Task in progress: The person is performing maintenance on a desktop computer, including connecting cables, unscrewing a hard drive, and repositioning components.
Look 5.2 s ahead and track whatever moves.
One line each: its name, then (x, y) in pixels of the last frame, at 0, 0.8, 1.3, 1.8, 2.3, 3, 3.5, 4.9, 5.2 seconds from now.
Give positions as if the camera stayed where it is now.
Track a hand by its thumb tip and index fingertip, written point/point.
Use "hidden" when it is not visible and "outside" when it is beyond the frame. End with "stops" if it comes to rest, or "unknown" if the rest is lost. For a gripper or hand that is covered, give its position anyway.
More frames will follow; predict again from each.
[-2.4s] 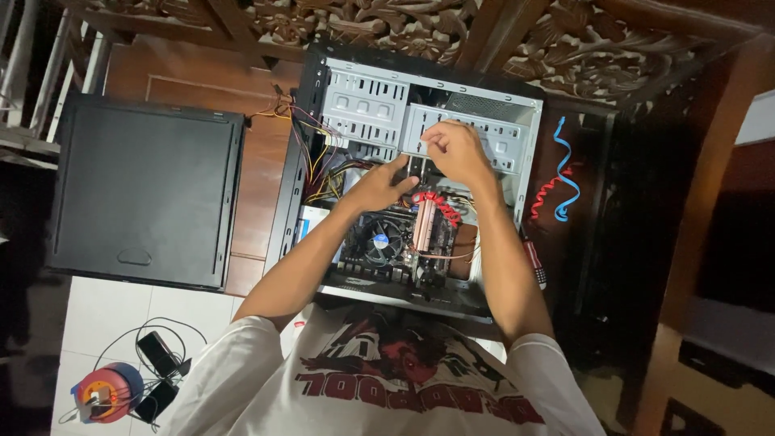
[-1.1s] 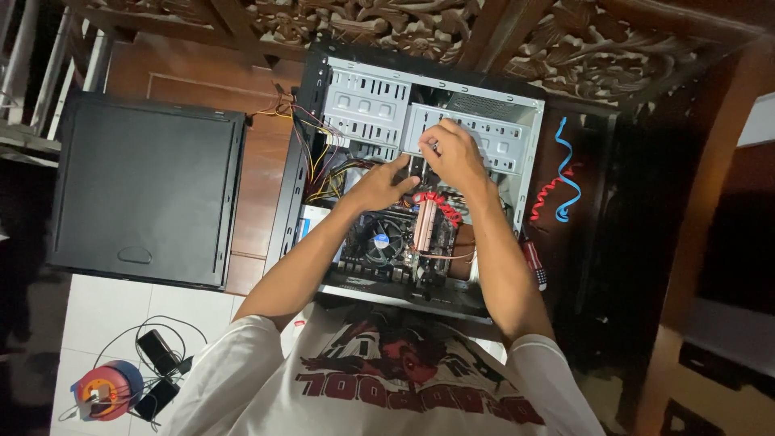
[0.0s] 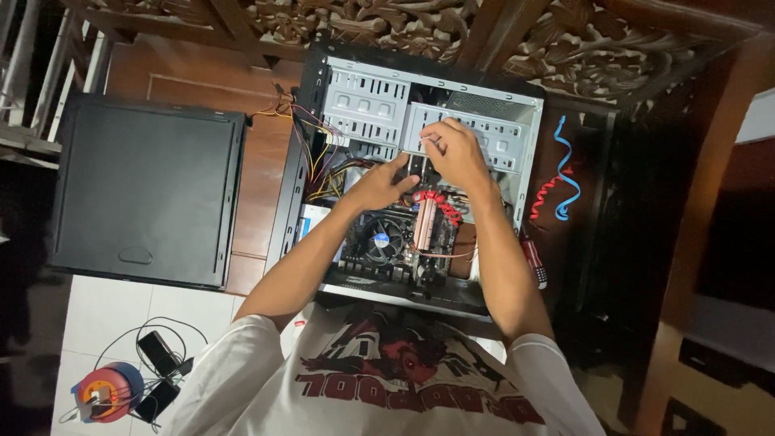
red and white screwdriver: (533, 258) (533, 258) (537, 255) (556, 174) (463, 135) (478, 126) (481, 128) (435, 125) (435, 121)
left hand: (419, 178)/(405, 157) (418, 179)/(404, 158) (417, 181)/(402, 159) (414, 180)/(405, 155) (416, 180)/(408, 163) (413, 177)/(408, 164) (412, 169)/(408, 181) (414, 178)/(408, 157) (412, 177)/(407, 157)
right hand: (427, 140)/(424, 137) (548, 159)/(549, 160) (534, 266)/(544, 259) (557, 188)/(582, 178) (467, 141)/(476, 117) (490, 131)/(497, 111) (491, 131)/(496, 112) (425, 104)/(460, 95) (445, 122)/(443, 104)

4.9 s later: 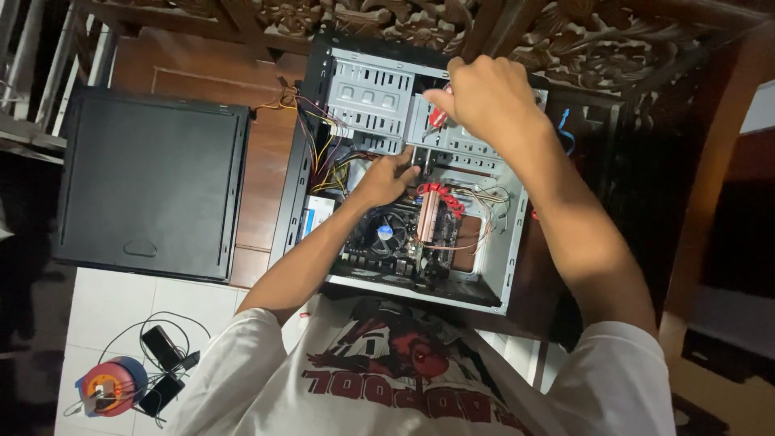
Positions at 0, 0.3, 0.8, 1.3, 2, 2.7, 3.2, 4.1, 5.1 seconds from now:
right hand: (430, 95)/(464, 86) (449, 113)/(447, 95) (448, 107)/(446, 92) (445, 121)/(444, 99) (445, 114)/(449, 88) (435, 111)/(461, 92) (452, 118)/(447, 87) (433, 105)/(460, 91) (432, 106)/(456, 90)

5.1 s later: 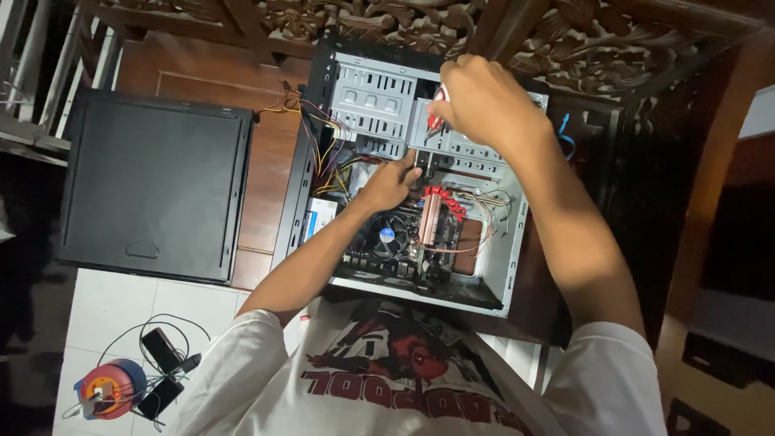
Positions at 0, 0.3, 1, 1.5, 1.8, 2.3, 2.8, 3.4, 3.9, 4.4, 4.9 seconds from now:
red and white screwdriver: (436, 116) (440, 113) (436, 115) (436, 115) (437, 115) (436, 114) (437, 115) (436, 115) (438, 113) (439, 106) (557, 108)
left hand: (419, 171)/(412, 151) (423, 173)/(409, 149) (422, 173)/(413, 151) (421, 173)/(414, 151) (420, 173)/(414, 152) (421, 172)/(413, 151) (421, 173)/(413, 151) (421, 172)/(415, 151) (420, 173)/(414, 151) (420, 172)/(414, 151) (426, 178)/(419, 165)
right hand: (435, 109)/(459, 93) (449, 120)/(439, 85) (444, 117)/(443, 83) (439, 117)/(446, 83) (439, 117)/(447, 83) (439, 116)/(446, 82) (438, 117)/(446, 83) (436, 115)/(447, 84) (440, 110)/(451, 84) (439, 113)/(448, 78) (568, 115)/(597, 90)

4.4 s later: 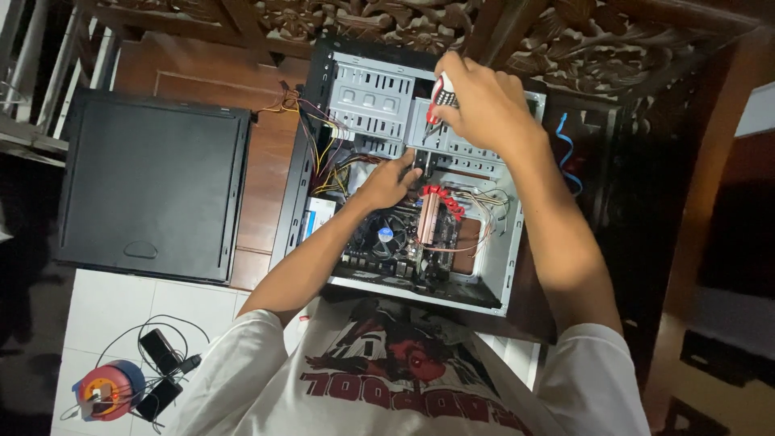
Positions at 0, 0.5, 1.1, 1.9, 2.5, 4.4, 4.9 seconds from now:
red and white screwdriver: (437, 104) (555, 106) (670, 239) (629, 263) (568, 208) hidden hidden
left hand: (419, 171)/(413, 150) (425, 177)/(418, 164) (421, 172)/(409, 150) (406, 164)/(407, 155) (282, 112)/(307, 119) (354, 126)/(365, 140) (360, 125)/(371, 140)
right hand: (437, 111)/(447, 76) (566, 112)/(595, 87) (722, 259)/(717, 254) (679, 244)/(654, 224) (611, 170)/(578, 166) (518, 209)/(515, 203) (521, 238)/(519, 233)

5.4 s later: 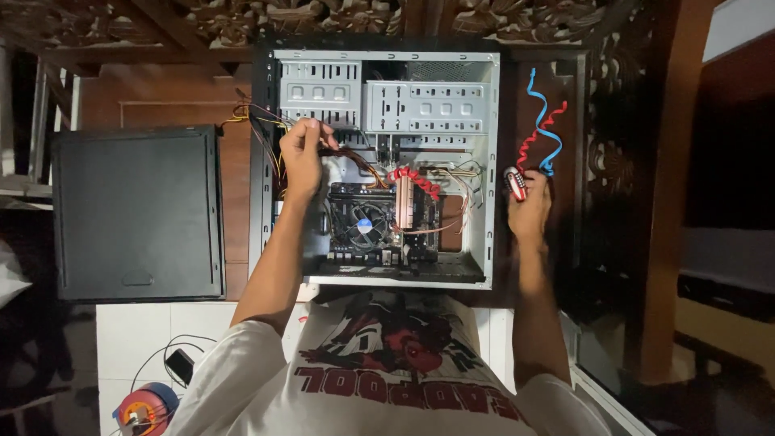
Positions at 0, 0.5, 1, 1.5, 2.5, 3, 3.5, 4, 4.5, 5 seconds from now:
left hand: (315, 119)/(332, 134) (316, 122)/(332, 136) (316, 120)/(332, 135) (319, 121)/(335, 135) (391, 110)/(443, 92) (377, 109)/(451, 87) (389, 142)/(452, 128) (378, 144)/(379, 127) (276, 154)/(284, 104) (274, 152)/(283, 105)
right hand: (512, 197)/(527, 172) (498, 274)/(504, 235) (506, 244)/(512, 228) (514, 210)/(511, 210) (443, 160)/(439, 144) (431, 173)/(433, 159) (419, 195)/(416, 188) (522, 199)/(525, 193) (495, 212)/(497, 208) (503, 199)/(504, 195)

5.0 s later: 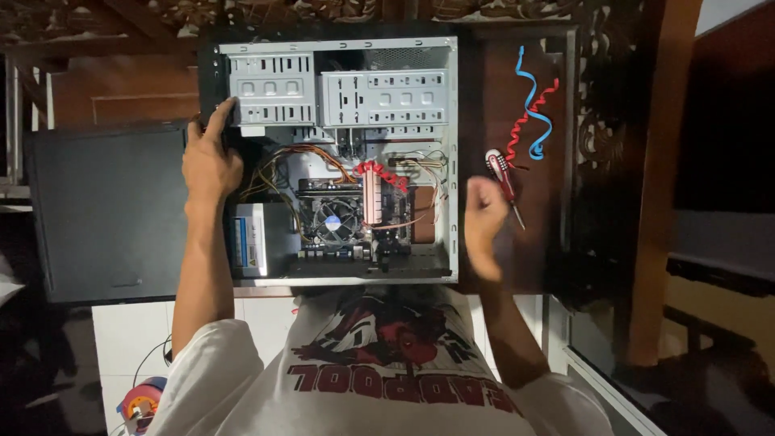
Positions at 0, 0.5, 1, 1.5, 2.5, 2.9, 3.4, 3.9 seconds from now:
red and white screwdriver: (505, 185) (505, 185) (510, 178) (517, 169) (495, 184) stops
right hand: (470, 186)/(471, 182) (488, 137)/(489, 134) (482, 152)/(485, 141) (505, 165)/(519, 148) (447, 154)/(441, 128) (457, 118)/(455, 90) (475, 106)/(491, 81) (479, 110)/(497, 87)

